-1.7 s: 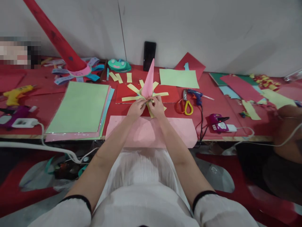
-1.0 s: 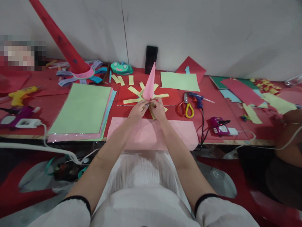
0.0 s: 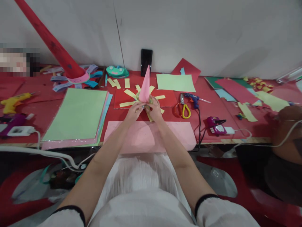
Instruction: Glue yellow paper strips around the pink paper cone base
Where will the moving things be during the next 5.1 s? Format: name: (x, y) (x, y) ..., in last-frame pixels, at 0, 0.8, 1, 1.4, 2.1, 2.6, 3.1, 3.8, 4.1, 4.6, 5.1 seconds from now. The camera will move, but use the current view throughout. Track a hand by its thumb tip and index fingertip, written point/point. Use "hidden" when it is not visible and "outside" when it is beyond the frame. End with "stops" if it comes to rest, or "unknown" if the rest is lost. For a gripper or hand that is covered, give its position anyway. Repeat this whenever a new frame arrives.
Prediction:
right hand: (146, 107)/(143, 105) (147, 107)/(143, 106) (147, 106)/(144, 106) (146, 105)/(144, 106) (150, 101)/(149, 100) (153, 105)/(150, 102) (147, 105)/(145, 103) (148, 104)/(145, 103) (148, 104)/(145, 104) (148, 104)/(145, 104) (152, 104)/(151, 98)

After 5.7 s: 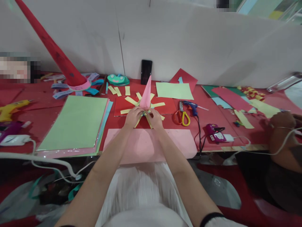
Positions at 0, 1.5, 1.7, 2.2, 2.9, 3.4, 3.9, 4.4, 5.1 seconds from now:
long yellow paper strip: (145, 112) (142, 111) (141, 111) (137, 103) stops
left hand: (142, 111)/(145, 112) (141, 114)/(139, 109) (140, 114)/(138, 107) (139, 117)/(136, 112) (134, 121)/(138, 116) (134, 117)/(137, 115) (134, 119)/(137, 116) (137, 122)/(140, 119) (126, 124)/(120, 111)
right hand: (147, 112)/(146, 110) (147, 111)/(144, 111) (147, 111)/(145, 109) (158, 122)/(156, 118) (150, 124)/(151, 117) (152, 125)/(148, 118) (151, 124)/(148, 118) (160, 123)/(157, 120) (167, 121)/(167, 118)

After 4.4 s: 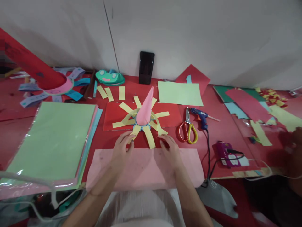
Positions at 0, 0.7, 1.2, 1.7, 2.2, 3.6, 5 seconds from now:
pink paper cone with yellow rays: (144, 113) (144, 115) (144, 115) (144, 115) (140, 117) (142, 124) (144, 123)
long yellow paper strip: (133, 113) (133, 113) (133, 113) (133, 113) (133, 113) (132, 122) (136, 117)
long red paper rectangle: (172, 115) (172, 115) (172, 115) (172, 115) (170, 120) (171, 123) (171, 123)
left hand: (132, 142)/(136, 137) (119, 141)/(111, 126) (118, 131)/(111, 119) (122, 134)/(115, 121) (115, 129)/(109, 117) (120, 137)/(128, 133) (125, 126)/(134, 126)
right hand: (161, 142)/(157, 137) (169, 139)/(170, 134) (175, 129)/(174, 126) (185, 134)/(181, 123) (180, 126)/(181, 126) (161, 138)/(154, 136) (151, 136)/(150, 141)

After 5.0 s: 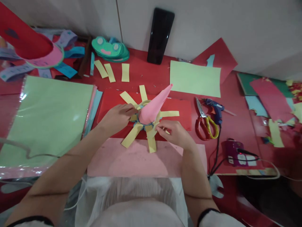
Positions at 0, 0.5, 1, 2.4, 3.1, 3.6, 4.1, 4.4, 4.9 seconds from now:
right hand: (158, 129)/(157, 133) (157, 127)/(155, 129) (156, 126)/(153, 127) (154, 125)/(151, 127) (153, 126)/(151, 128) (153, 126)/(150, 124) (151, 126)/(150, 127) (151, 125)/(150, 126) (162, 119)/(165, 121)

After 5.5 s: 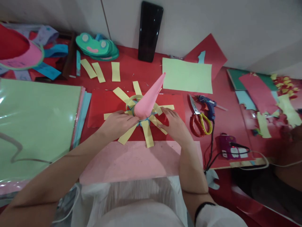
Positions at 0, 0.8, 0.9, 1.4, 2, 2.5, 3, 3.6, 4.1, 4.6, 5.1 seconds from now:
pink paper cone with yellow rays: (145, 106) (144, 100) stops
long yellow paper strip: (134, 98) (129, 97) (129, 98) (129, 95) (133, 91) stops
blue hot glue gun: (209, 103) (209, 103) (209, 103) (224, 95) (222, 94) (191, 92) (204, 92) (192, 94) (181, 99) (169, 110) (167, 109)
light green paper sheet: (187, 76) (187, 76) (187, 76) (187, 78) (183, 82) (180, 79) stops
red paper sheet with blue scrap: (208, 55) (208, 55) (208, 55) (205, 64) (202, 76) (210, 75) stops
left hand: (134, 120)/(136, 122) (134, 117)/(137, 115) (132, 114)/(134, 113) (133, 114)/(135, 114) (137, 116)/(135, 115) (137, 116)/(136, 116) (137, 116)/(136, 115) (137, 117)/(137, 116) (135, 115)/(136, 115) stops
right hand: (159, 122)/(158, 108) (214, 114)/(217, 107) (213, 114)/(217, 111) (216, 107)/(220, 104) (210, 104)/(211, 108) (188, 104)/(189, 105) (197, 102)/(197, 101) (190, 105)/(193, 104) (178, 112)/(180, 107) (165, 120)/(171, 110) (165, 119)/(169, 111)

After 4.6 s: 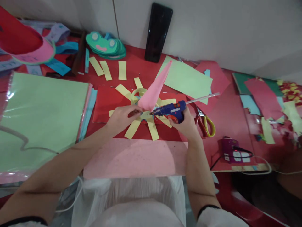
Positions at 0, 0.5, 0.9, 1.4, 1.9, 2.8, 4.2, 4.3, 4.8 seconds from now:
blue hot glue gun: (173, 110) (171, 109) (170, 110) (185, 103) (184, 103) hidden (201, 103) stops
right hand: (169, 119)/(175, 111) (168, 119)/(173, 111) (169, 119)/(172, 110) (185, 108)/(184, 107) (185, 107)/(184, 110) unknown

